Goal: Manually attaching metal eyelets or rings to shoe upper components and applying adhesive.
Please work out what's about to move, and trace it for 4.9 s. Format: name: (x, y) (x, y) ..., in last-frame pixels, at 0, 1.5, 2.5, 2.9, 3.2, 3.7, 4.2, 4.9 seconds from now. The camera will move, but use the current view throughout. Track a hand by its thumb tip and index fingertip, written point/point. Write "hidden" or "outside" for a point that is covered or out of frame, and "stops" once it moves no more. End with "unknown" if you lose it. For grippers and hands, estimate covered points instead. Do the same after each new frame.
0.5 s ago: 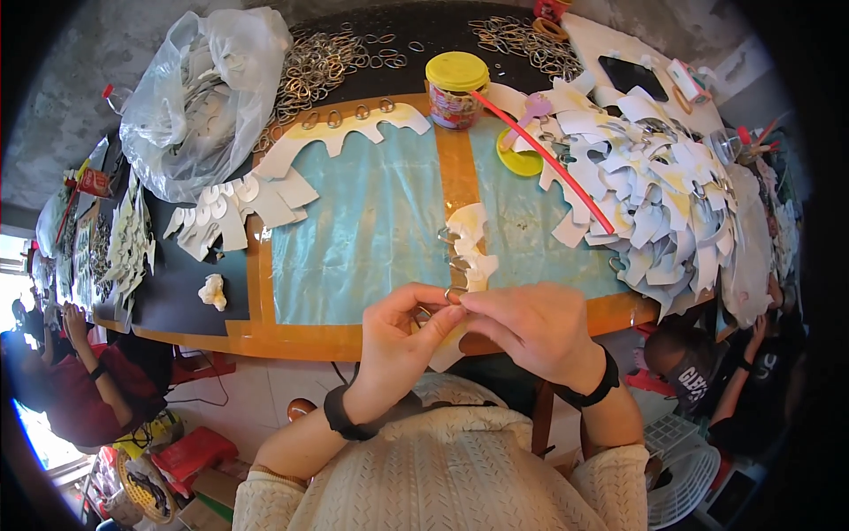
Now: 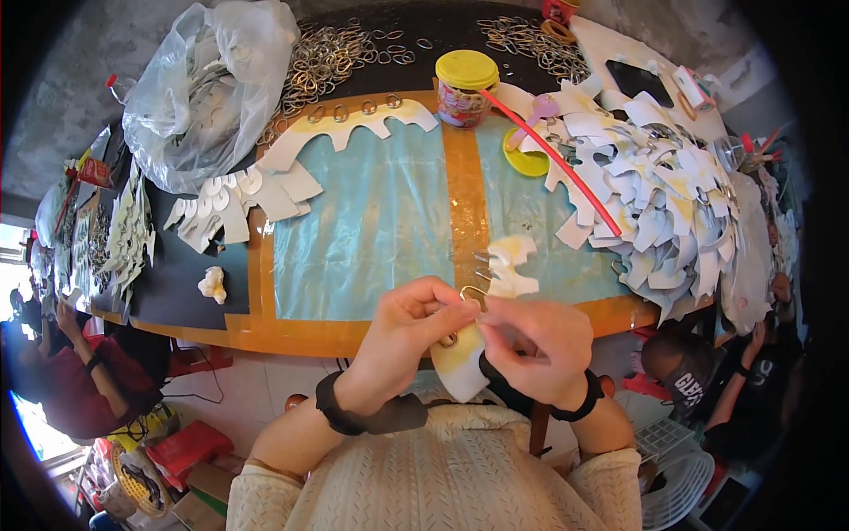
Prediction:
white scalloped shoe upper piece with metal rings: (488, 308) (491, 296) (467, 268) (463, 287) (462, 283) (472, 276) stops
left hand: (468, 309)/(464, 310) (462, 302)/(461, 256) (454, 312)/(424, 245) (432, 361)/(426, 304) (456, 300)/(465, 290) (463, 284)/(464, 281) stops
right hand: (489, 330)/(485, 297) (500, 378)/(474, 386) (496, 306)/(501, 239) (497, 263)/(462, 219) (498, 253)/(474, 218) (486, 298)/(495, 280) (490, 291)/(498, 277) (493, 296)/(500, 285)

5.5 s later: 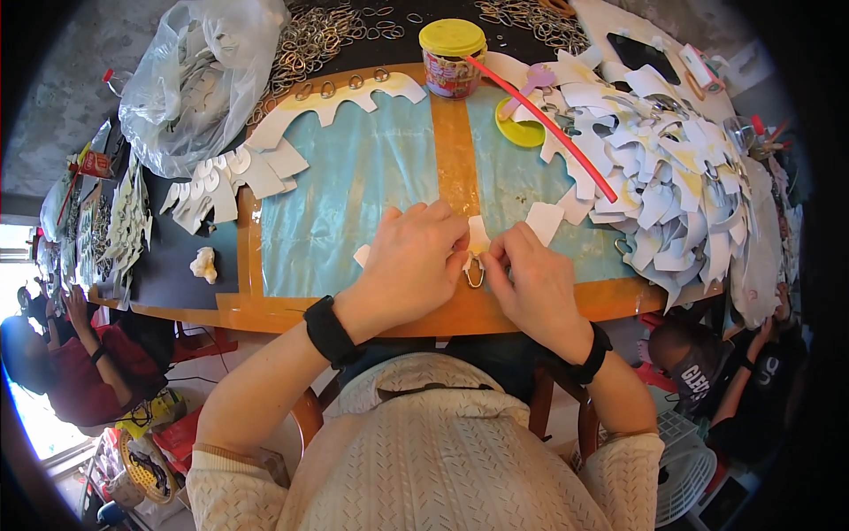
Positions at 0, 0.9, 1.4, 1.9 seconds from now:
left hand: (455, 255)/(455, 250) (454, 247)/(457, 236) (455, 261)/(473, 252) (433, 287)/(461, 253)
right hand: (489, 260)/(501, 257) (491, 247)/(501, 242) stops

